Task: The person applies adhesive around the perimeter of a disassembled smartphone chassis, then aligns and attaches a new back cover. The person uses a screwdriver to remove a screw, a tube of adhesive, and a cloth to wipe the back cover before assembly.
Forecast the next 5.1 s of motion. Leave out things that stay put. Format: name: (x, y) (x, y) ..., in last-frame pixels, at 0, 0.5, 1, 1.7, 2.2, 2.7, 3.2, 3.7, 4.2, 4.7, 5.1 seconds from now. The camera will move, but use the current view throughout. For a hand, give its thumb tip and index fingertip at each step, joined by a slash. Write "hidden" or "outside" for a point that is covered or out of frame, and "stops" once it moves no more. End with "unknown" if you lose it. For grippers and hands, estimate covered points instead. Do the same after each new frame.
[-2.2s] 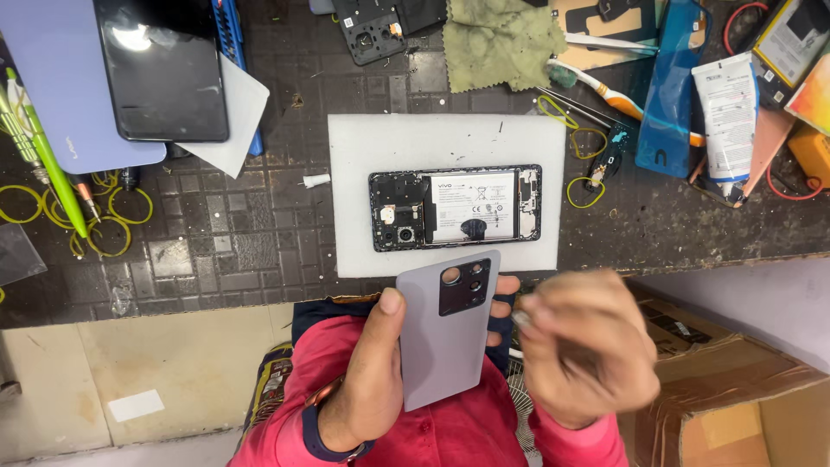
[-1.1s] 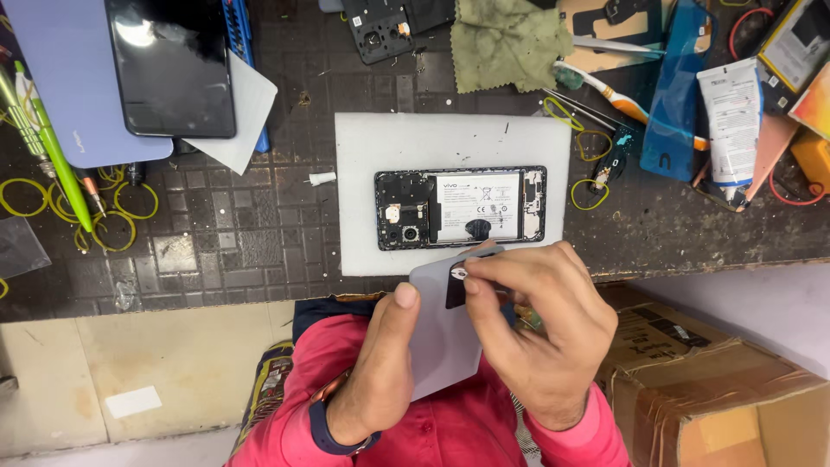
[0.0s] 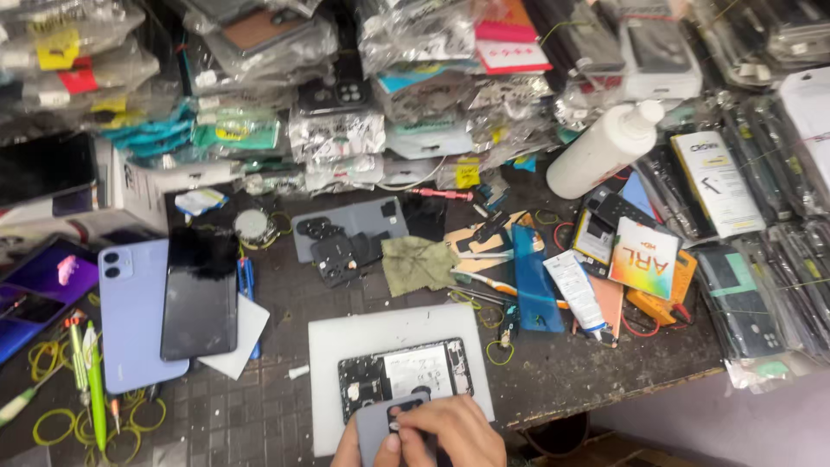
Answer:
light blue phone back cover with grey inner side: (386, 438) (431, 370) (438, 361) (442, 358) (445, 361) (443, 361) (440, 361) (436, 371) (433, 363) (429, 363) (439, 368)
small round white flash lens: (394, 424) (434, 326) (446, 313) (450, 316) (449, 325) (447, 323) (442, 321) (432, 331) (425, 314) (423, 305) (428, 306)
left hand: (392, 432)/(391, 411) (435, 345)/(439, 316) (442, 332)/(442, 304) (445, 333)/(448, 303) (443, 329)/(451, 310) (441, 326)/(447, 309) (443, 329)/(442, 312) (434, 333)/(435, 320) (426, 316)/(423, 303) (419, 309)/(423, 294) (429, 310)/(428, 295)
right hand: (406, 423)/(410, 417) (445, 329)/(452, 318) (459, 317)/(468, 306) (459, 313)/(478, 287) (459, 324)/(473, 297) (470, 324)/(470, 302) (457, 329)/(465, 301) (522, 354)/(488, 310) (466, 392)/(455, 338) (450, 385)/(446, 332) (498, 383)/(434, 345)

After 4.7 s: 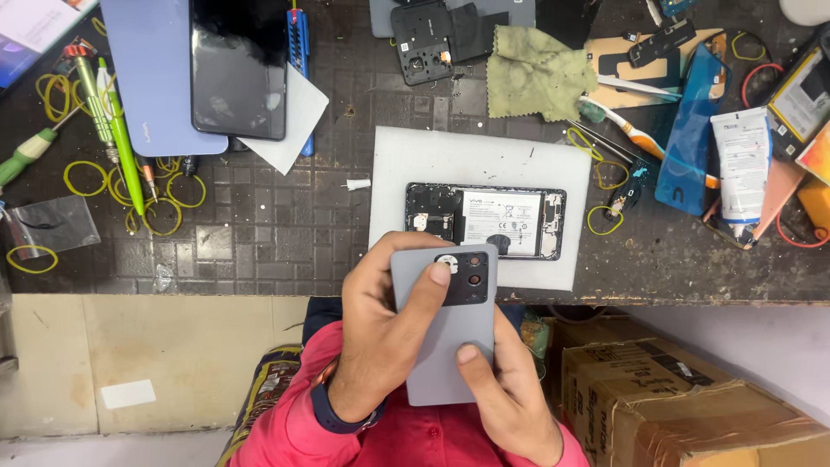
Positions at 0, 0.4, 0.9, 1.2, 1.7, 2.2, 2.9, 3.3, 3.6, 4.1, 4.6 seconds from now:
light blue phone back cover with grey inner side: (447, 326) (459, 332) (489, 321) (495, 284) (493, 237) (476, 219) (472, 218) (473, 219) (473, 218) (479, 218) (485, 217)
small round white flash lens: (446, 263) (452, 265) (488, 266) (485, 254) (437, 230) (419, 222) (415, 221) (416, 221) (416, 221) (420, 220) hidden
left hand: (442, 268)/(446, 252) (452, 270)/(452, 253) (430, 261)/(427, 208) (407, 264)/(438, 227) (358, 246)/(362, 214) (382, 242)/(377, 194) (402, 249)/(393, 198) (403, 246)/(397, 200) (403, 244)/(397, 201) (419, 243)/(409, 183) (441, 250)/(434, 187)
right hand: (468, 349)/(465, 294) (522, 352)/(452, 307) (529, 374)/(491, 282) (468, 329)/(535, 258) (490, 278)/(523, 198) (488, 261)/(484, 182) (485, 263)/(480, 183) (484, 264)/(478, 184) (480, 263)/(478, 182) (480, 261)/(480, 184) (527, 255)/(567, 177)

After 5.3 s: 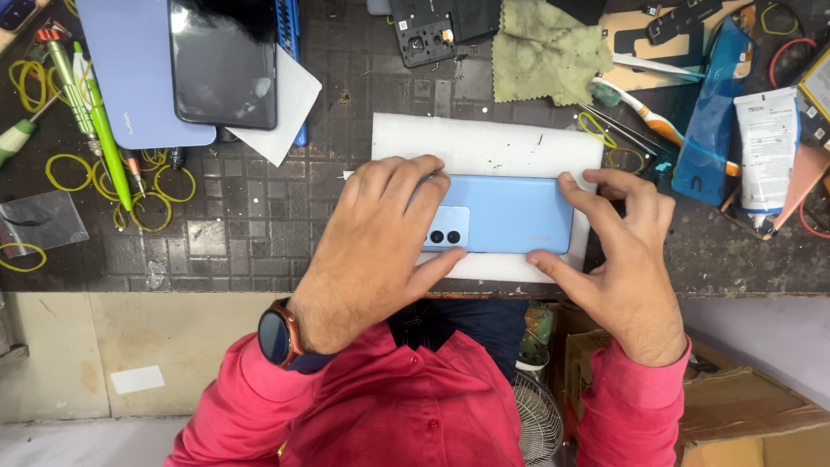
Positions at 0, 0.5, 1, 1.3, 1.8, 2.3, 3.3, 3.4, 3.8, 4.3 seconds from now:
light blue phone back cover with grey inner side: (493, 214) (501, 216) (512, 230) (517, 244) (534, 273) (538, 289) (513, 351) (511, 351) (484, 349) (469, 336)
black smartphone chassis with white battery: hidden hidden (512, 215) (516, 239) (532, 266) (532, 280) (511, 346) (510, 346) (482, 342) (467, 332)
small round white flash lens: hidden hidden hidden hidden hidden hidden (476, 423) (482, 417) (449, 412) (441, 402)
left hand: (458, 254)/(440, 181) (464, 251)/(457, 169) (493, 239)/(480, 196) (499, 251)/(495, 237) (497, 274)/(493, 247) (505, 303)/(494, 285) (523, 322)/(549, 321) (523, 319)/(548, 311) (496, 313)/(547, 293) (494, 292)/(540, 298)
right hand: (533, 260)/(561, 185) (535, 264)/(565, 177) (533, 259)/(578, 205) (542, 259)/(584, 229) (583, 276)/(610, 270) (595, 269)/(628, 229) (546, 289)/(554, 266) (535, 291)/(545, 272) (516, 295)/(532, 281) (630, 199)/(647, 187)

